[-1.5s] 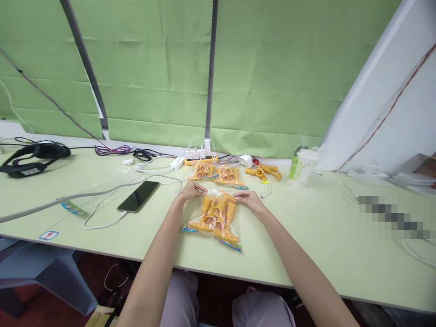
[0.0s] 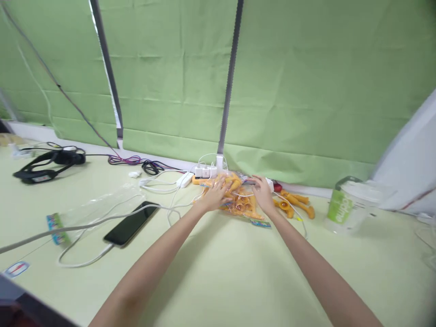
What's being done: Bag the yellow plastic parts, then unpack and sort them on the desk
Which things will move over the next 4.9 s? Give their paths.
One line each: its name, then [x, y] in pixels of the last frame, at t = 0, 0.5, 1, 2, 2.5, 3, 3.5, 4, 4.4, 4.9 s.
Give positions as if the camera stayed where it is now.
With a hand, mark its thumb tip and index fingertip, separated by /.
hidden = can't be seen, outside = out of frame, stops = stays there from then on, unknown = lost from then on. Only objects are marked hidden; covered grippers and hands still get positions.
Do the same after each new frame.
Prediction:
clear bag with colorful header: [89, 214] [89, 214] [136, 223] [232, 239] [233, 241] [232, 239] [227, 241] [237, 247] [235, 245] [231, 241]
yellow plastic part: hidden hidden hidden hidden hidden [288, 200] [296, 267] [270, 248] [250, 241] [227, 234]
left hand: [232, 201]/[234, 184] [123, 218]/[125, 214] unknown
right hand: [253, 188]/[247, 182] [258, 237]/[249, 233] [264, 238]/[255, 234] [265, 239]/[262, 228] [290, 214]/[287, 202] [292, 206]/[292, 201] [312, 256]/[310, 259] [286, 244]/[284, 242] [266, 251]/[260, 234] [246, 240]/[254, 234]

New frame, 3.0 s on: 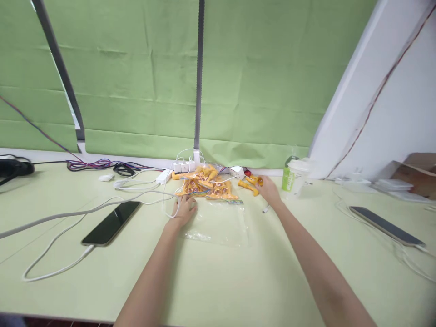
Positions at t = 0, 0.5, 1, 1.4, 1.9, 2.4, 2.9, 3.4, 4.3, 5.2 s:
clear bag with colorful header: [215, 223] [211, 225] [219, 227] [217, 226] [214, 223] [214, 232] [213, 229] [213, 228] [223, 225] [218, 227]
yellow plastic part: [255, 180] [262, 226] [243, 217] [228, 216] [209, 214] [212, 222] [207, 216] [210, 213] stops
yellow plastic part: [248, 187] [248, 187] [248, 187] [248, 187] [248, 187] [248, 187] [248, 187] [248, 187] [243, 189] [243, 232]
left hand: [194, 207]/[195, 203] [199, 214]/[194, 202] [201, 211]/[201, 205] [197, 201]/[198, 202] [196, 198]/[195, 198] [198, 202]/[197, 198] [201, 205]/[199, 198] [200, 217]/[202, 203] [201, 213]/[202, 207] [200, 212]/[201, 206]
right hand: [257, 184]/[257, 180] [271, 214]/[270, 217] [254, 211]/[253, 211] [240, 220]/[235, 209] [225, 214]/[231, 209] [223, 231]/[222, 218] [221, 223]/[220, 212] [240, 222]/[234, 215] [249, 192]/[246, 190] [251, 219]/[249, 211]

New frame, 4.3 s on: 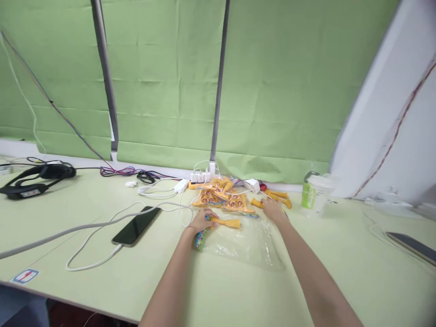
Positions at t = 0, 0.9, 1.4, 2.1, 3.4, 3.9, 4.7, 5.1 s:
clear bag with colorful header: [237, 241] [231, 243] [232, 242] [230, 239] stops
yellow plastic part: [258, 203] [261, 249] [262, 236] [245, 248] [215, 242] [217, 244] [211, 242] [212, 240]
right hand: [265, 206]/[261, 204] [269, 234]/[266, 226] [270, 241]/[276, 236] [262, 255]/[258, 244] [232, 234]/[231, 224] [238, 236]/[238, 225] [228, 250]/[224, 240] [241, 243]/[233, 235]

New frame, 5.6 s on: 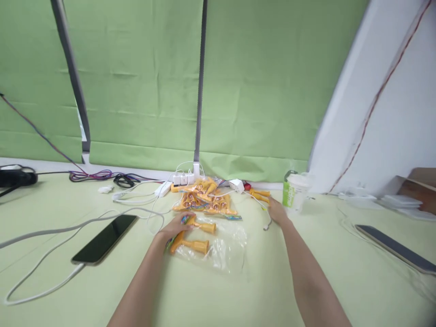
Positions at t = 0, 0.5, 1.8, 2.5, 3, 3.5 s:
yellow plastic part: [261, 197] [272, 196] [217, 239] [203, 235] [201, 232] [202, 229]
right hand: [271, 206]/[267, 197] [268, 198]/[268, 197] [229, 240]/[224, 237] [223, 242]/[224, 242] [223, 239]/[221, 240] [264, 203]/[260, 196]

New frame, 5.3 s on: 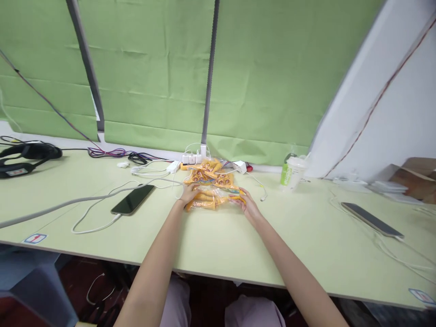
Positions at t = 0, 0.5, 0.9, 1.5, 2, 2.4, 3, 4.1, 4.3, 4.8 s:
yellow plastic part: hidden [208, 192] [210, 192] hidden hidden hidden hidden [217, 195] stops
yellow plastic part: hidden [201, 204] [205, 205] [208, 208] [205, 208] [206, 209] [210, 208] [212, 208] stops
yellow plastic part: [235, 196] [234, 206] [238, 201] [236, 202] [229, 206] [231, 209] [233, 205] [233, 203] [233, 204] [228, 204]
right hand: [239, 195]/[241, 190] [238, 202]/[238, 196] [244, 199]/[245, 193] [239, 199]/[240, 193] [232, 210]/[231, 206] [236, 213]/[237, 212] [240, 209]/[234, 205] [238, 204]/[236, 204] [238, 206]/[235, 205] [232, 206]/[229, 201]

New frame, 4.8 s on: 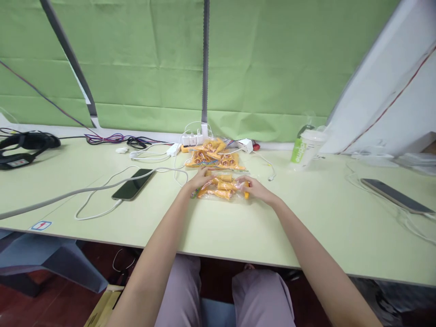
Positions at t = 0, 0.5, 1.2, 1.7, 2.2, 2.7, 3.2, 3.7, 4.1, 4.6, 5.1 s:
clear bag with colorful header: [221, 187] [221, 189] [221, 191] [222, 192] [221, 185] [225, 199] [228, 206] [230, 206] [230, 205] [231, 204] [227, 206]
yellow plastic part: [221, 178] hidden hidden hidden hidden [217, 191] [219, 199] [221, 199] [220, 199] [221, 199] [217, 197]
yellow plastic part: [217, 193] [214, 194] [214, 195] [214, 196] [215, 192] [238, 202] [242, 208] [244, 205] [244, 204] [244, 203] [240, 203]
yellow plastic part: [233, 186] [226, 187] [221, 188] [220, 190] [221, 185] [231, 198] [235, 204] [237, 204] [237, 203] [236, 201] [233, 201]
right hand: [238, 187]/[235, 183] [235, 189]/[233, 182] [230, 198]/[232, 188] [241, 192]/[236, 192] [248, 188]/[247, 191] [244, 180]/[252, 170] [245, 183]/[245, 177] [248, 185]/[247, 180] [252, 186]/[252, 186] [249, 182]/[249, 187] [245, 189]/[248, 180]

